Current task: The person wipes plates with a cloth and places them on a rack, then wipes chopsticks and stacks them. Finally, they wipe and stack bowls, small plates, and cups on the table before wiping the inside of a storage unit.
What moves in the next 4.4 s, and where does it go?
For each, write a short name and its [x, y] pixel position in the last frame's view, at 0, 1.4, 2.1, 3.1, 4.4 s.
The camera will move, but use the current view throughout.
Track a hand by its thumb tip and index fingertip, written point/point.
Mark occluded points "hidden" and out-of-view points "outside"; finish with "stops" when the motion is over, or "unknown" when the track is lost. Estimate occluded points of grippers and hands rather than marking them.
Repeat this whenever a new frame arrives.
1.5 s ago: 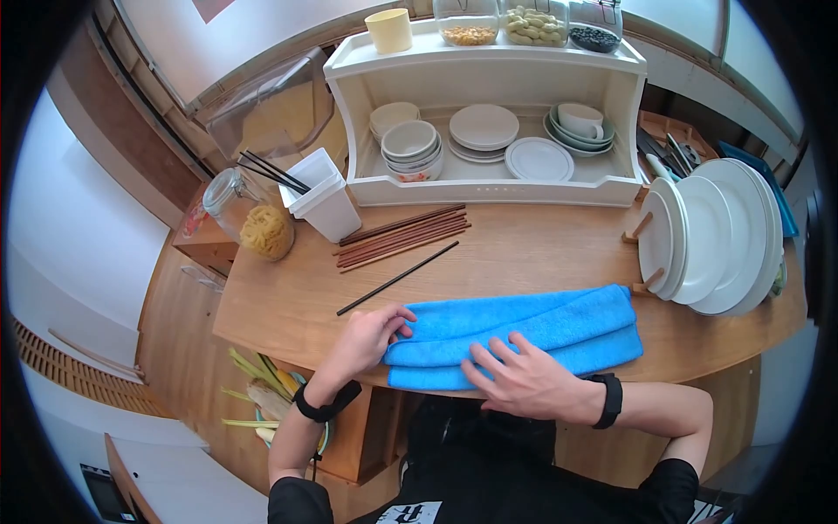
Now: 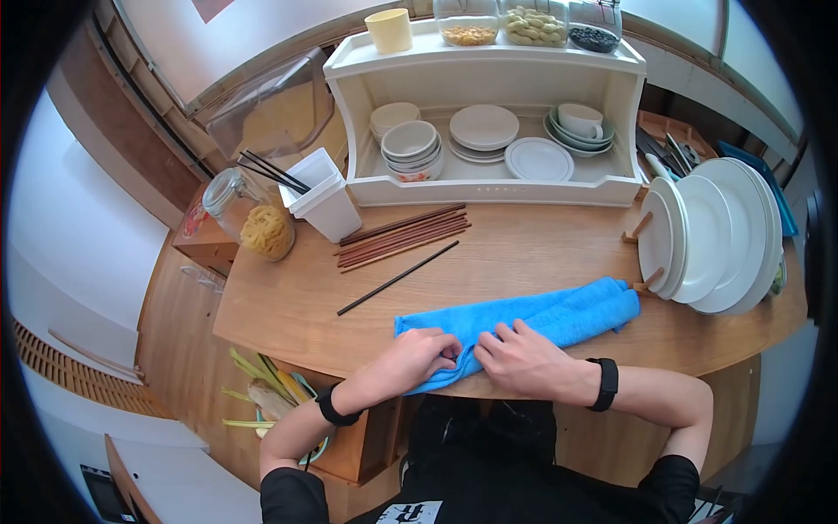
dark reddish-brown chopstick: hidden [420, 352] [204, 151] [302, 156] [302, 156]
black chopstick: [398, 278] [398, 278] [398, 278] [398, 278] [535, 353]
left hand: [451, 367]/[456, 351] [383, 363]/[383, 353] [258, 185]/[262, 183] [443, 377]/[452, 330] [473, 348]/[475, 334]
right hand: [492, 366]/[491, 354] [501, 358]/[501, 352] [550, 364]/[539, 304] [609, 388]/[608, 355] [593, 380]/[614, 334]

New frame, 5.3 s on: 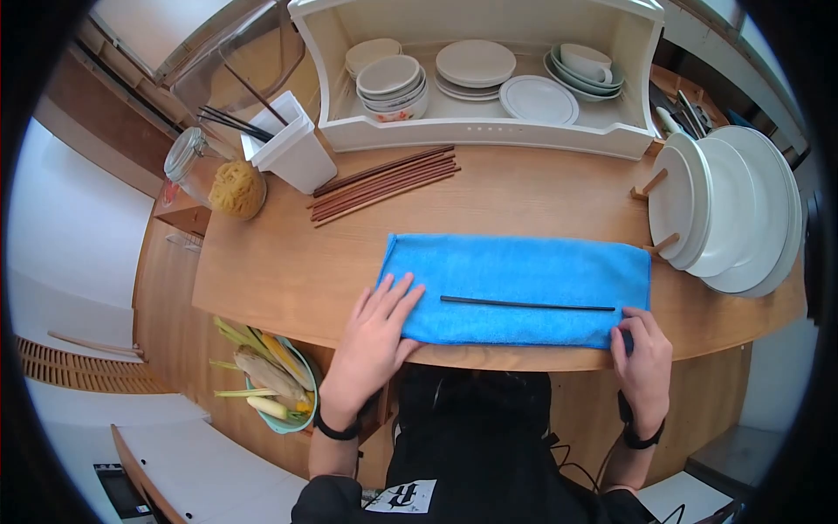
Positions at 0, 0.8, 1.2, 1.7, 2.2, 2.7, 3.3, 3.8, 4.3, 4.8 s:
blue cloth: [516, 290] [513, 324] [512, 313] [513, 314] [512, 322] [514, 317] [514, 321] [517, 322] [527, 314] [519, 317]
black chopstick: [526, 304] [526, 304] hidden hidden hidden hidden hidden hidden hidden [408, 314]
left hand: [423, 340]/[422, 287] [389, 354]/[396, 341] [394, 323]/[388, 305] [470, 352]/[475, 334] [477, 337]/[477, 324] [474, 345]/[478, 328] [413, 329]/[407, 314] [439, 337]/[433, 326] [454, 339]/[455, 328] [360, 309]/[357, 302]
right hand: [617, 334]/[625, 324] [620, 371]/[621, 355] [633, 327]/[638, 317] [577, 355]/[581, 335] [564, 341]/[564, 335] [514, 345]/[510, 332] [608, 335]/[609, 326] [579, 344]/[577, 333] [488, 356]/[489, 345] [516, 344]/[515, 334]

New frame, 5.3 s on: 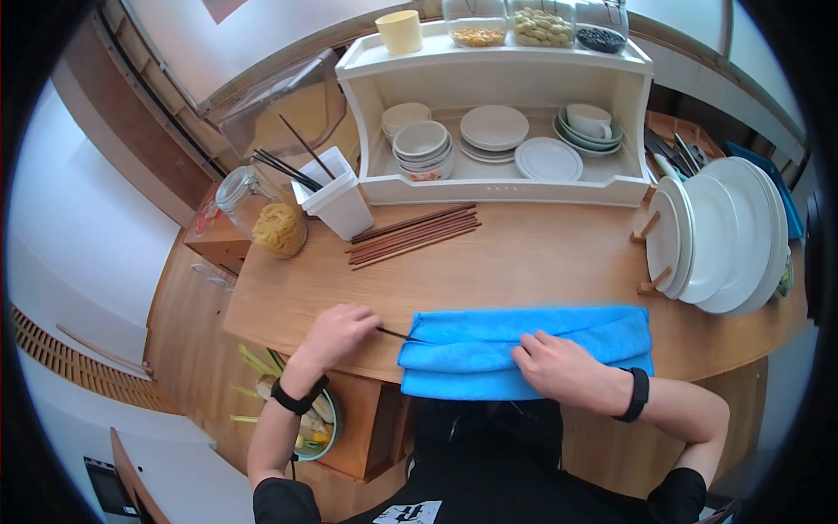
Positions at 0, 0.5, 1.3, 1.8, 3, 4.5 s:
black chopstick: [388, 331] [244, 123] [299, 178] stops
left hand: [372, 331]/[370, 324] [280, 157]/[273, 149] [381, 280]/[376, 264] [372, 271]/[365, 255] [446, 368]/[442, 356] [453, 369]/[451, 357]
right hand: [536, 371]/[531, 360] [548, 368]/[552, 354] [592, 359]/[588, 325] [602, 397]/[599, 392] [591, 399]/[588, 371] [550, 366]/[548, 357]

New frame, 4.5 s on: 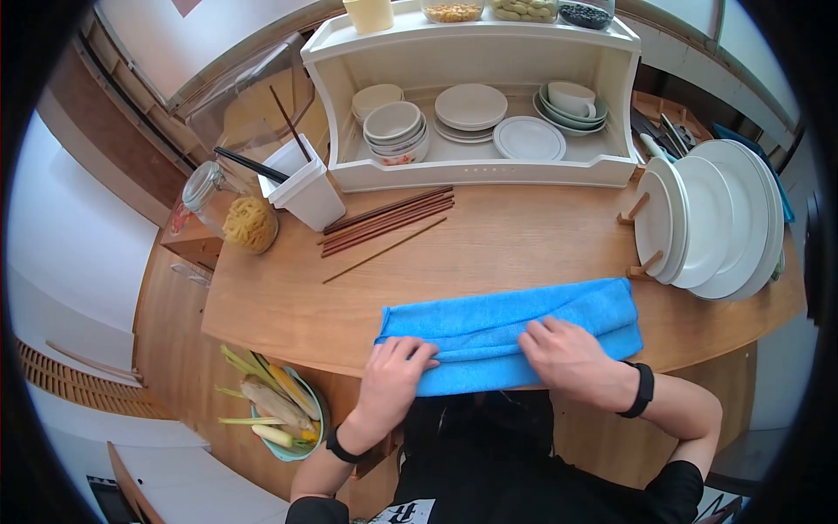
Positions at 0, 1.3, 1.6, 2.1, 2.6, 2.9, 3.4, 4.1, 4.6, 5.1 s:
blue cloth: [511, 338] [521, 334] [521, 332] [515, 332] [511, 334] [511, 336] [505, 340] [510, 332] [498, 297] [498, 295]
reddish-brown chopstick: hidden hidden hidden [380, 352] [336, 334] [193, 166] [241, 114] [302, 130] stops
left hand: [435, 365]/[433, 353] [405, 359]/[410, 352] [415, 359]/[416, 353] [364, 353]/[362, 345] [307, 333]/[317, 326] [235, 233]/[235, 222] [263, 138]/[256, 132] [443, 392]/[448, 329] [430, 335]/[435, 283] [430, 333]/[436, 283]
right hand: [538, 358]/[535, 349] [464, 374]/[465, 363] [440, 373]/[442, 363] [463, 363]/[464, 354] [468, 361]/[465, 353] [475, 364]/[469, 352] [572, 358]/[564, 321] [564, 343]/[560, 310] [554, 318]/[548, 278] [554, 317]/[546, 276]

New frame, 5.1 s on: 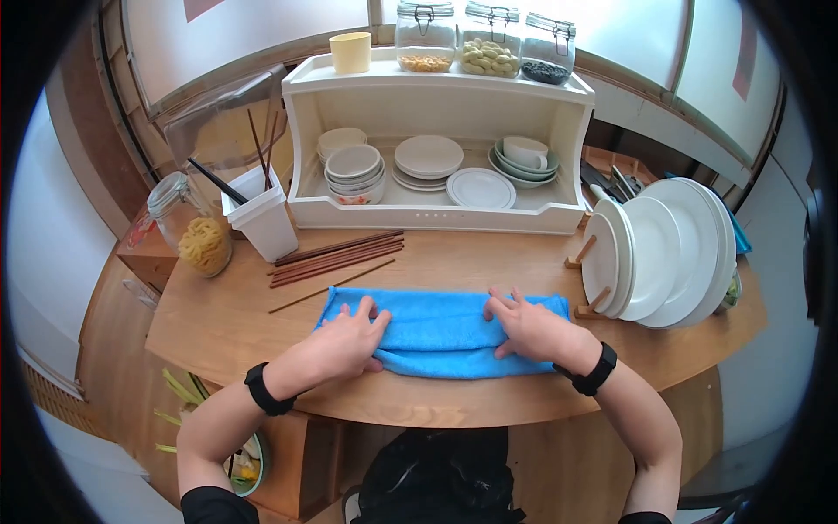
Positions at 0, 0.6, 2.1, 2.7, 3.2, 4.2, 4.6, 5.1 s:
light brown wooden chopstick: [333, 286] [333, 286] [445, 339] hidden hidden hidden hidden hidden
left hand: [374, 369]/[382, 319] [360, 377]/[362, 342] [395, 362]/[390, 336] [358, 325]/[353, 311] [385, 347]/[399, 334] [375, 353]/[378, 341] stops
right hand: [500, 355]/[491, 315] [501, 348]/[497, 318] [531, 365]/[523, 349] [522, 308]/[527, 301] [459, 345]/[452, 336] [474, 351]/[481, 332] [425, 345]/[427, 338] [403, 353]/[399, 345]

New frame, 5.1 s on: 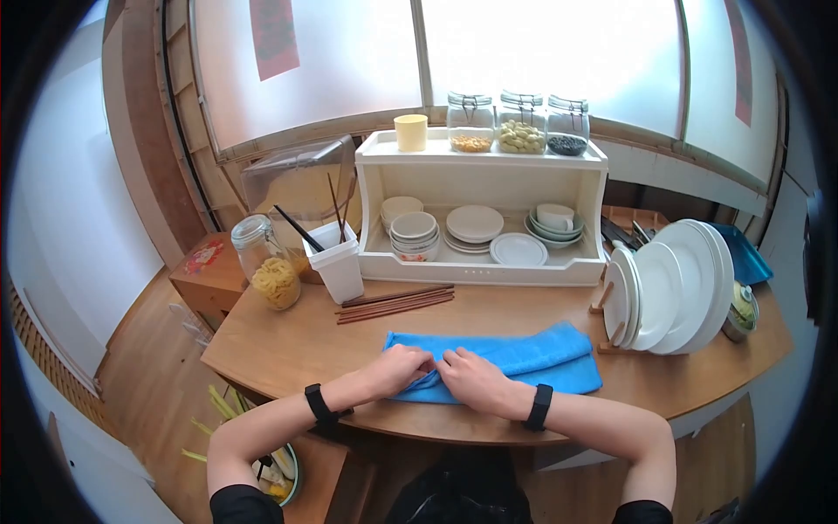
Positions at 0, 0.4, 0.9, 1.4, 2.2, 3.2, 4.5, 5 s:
blue cloth: [495, 367] [485, 367] [482, 368] [477, 370] [480, 371] [481, 370] [492, 367] [496, 366]
light brown wooden chopstick: hidden hidden [425, 352] [302, 188] [312, 240] stops
reddish-brown chopstick: hidden hidden hidden hidden [405, 306] [415, 303] [483, 368] hidden
left hand: [424, 375]/[427, 367] [388, 369]/[390, 362] [388, 358]/[391, 352] [318, 215]/[317, 210] [378, 327]/[375, 316] [391, 317]/[391, 313] [417, 369]/[413, 361] [441, 361]/[450, 347]
right hand: [451, 378]/[448, 372] [516, 373]/[519, 361] [528, 377]/[537, 359] [554, 401]/[564, 382] [554, 401]/[564, 384] [554, 401]/[562, 383] [566, 390]/[574, 376] [544, 374]/[546, 371]

